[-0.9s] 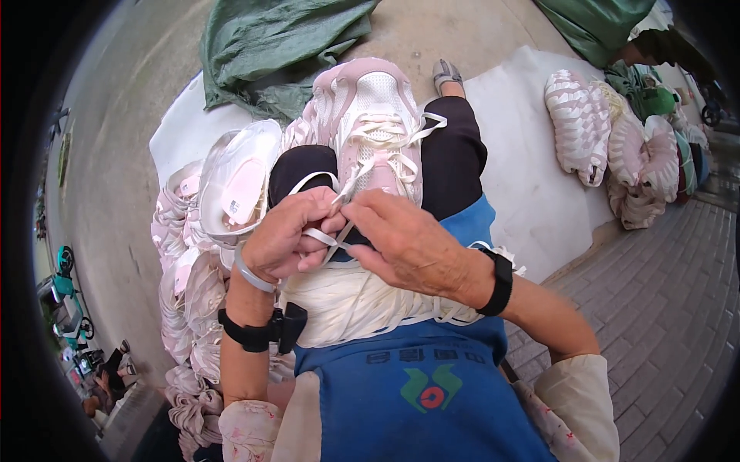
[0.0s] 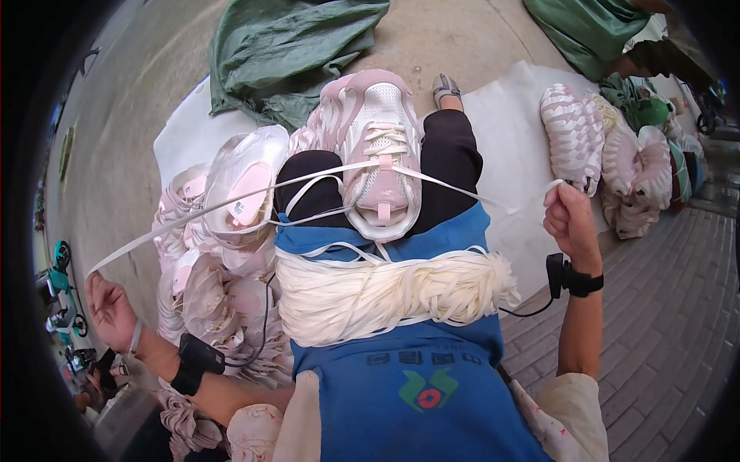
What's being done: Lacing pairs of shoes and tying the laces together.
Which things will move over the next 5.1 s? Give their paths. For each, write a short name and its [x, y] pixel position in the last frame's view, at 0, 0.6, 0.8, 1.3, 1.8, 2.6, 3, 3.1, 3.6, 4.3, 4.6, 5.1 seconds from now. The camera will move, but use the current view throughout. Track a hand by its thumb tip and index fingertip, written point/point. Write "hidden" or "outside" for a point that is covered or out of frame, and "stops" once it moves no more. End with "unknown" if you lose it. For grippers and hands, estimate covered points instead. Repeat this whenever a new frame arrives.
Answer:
left hand: [87, 292]/[88, 296] [254, 173]/[264, 172] [355, 162]/[350, 152] [362, 157]/[359, 148] [349, 148]/[339, 153] [345, 183]/[332, 187] [339, 188]/[327, 192] [333, 180]/[321, 184] [315, 163]/[307, 164] [362, 168]/[349, 159] [359, 176]/[343, 171] [359, 178]/[342, 177]
right hand: [558, 186]/[548, 211] [436, 157]/[447, 169] [415, 154]/[419, 147] [400, 166]/[400, 155] [405, 167]/[408, 148] [391, 170]/[387, 156] [398, 168]/[397, 153] [406, 169]/[408, 151] [419, 168]/[424, 150] [409, 150]/[414, 151] [410, 157]/[411, 155] [410, 155]/[406, 163]

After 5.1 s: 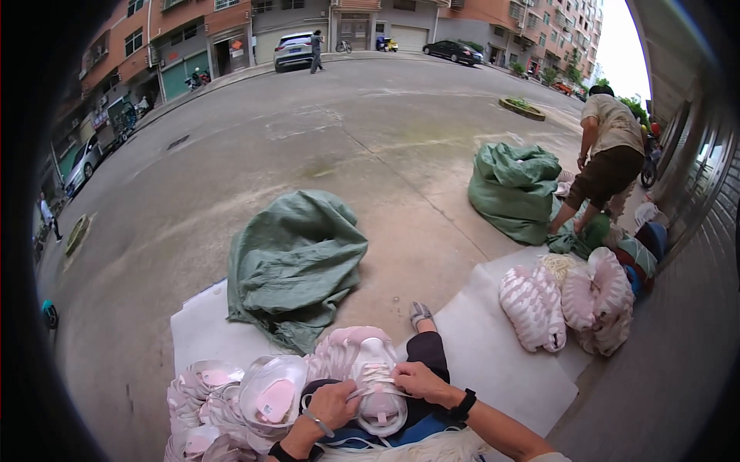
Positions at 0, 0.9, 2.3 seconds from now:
left hand: [361, 397]/[350, 397] [372, 392]/[368, 385] [371, 389]/[363, 382]
right hand: [394, 378]/[392, 384] [379, 377]/[376, 375] [378, 374]/[379, 371]

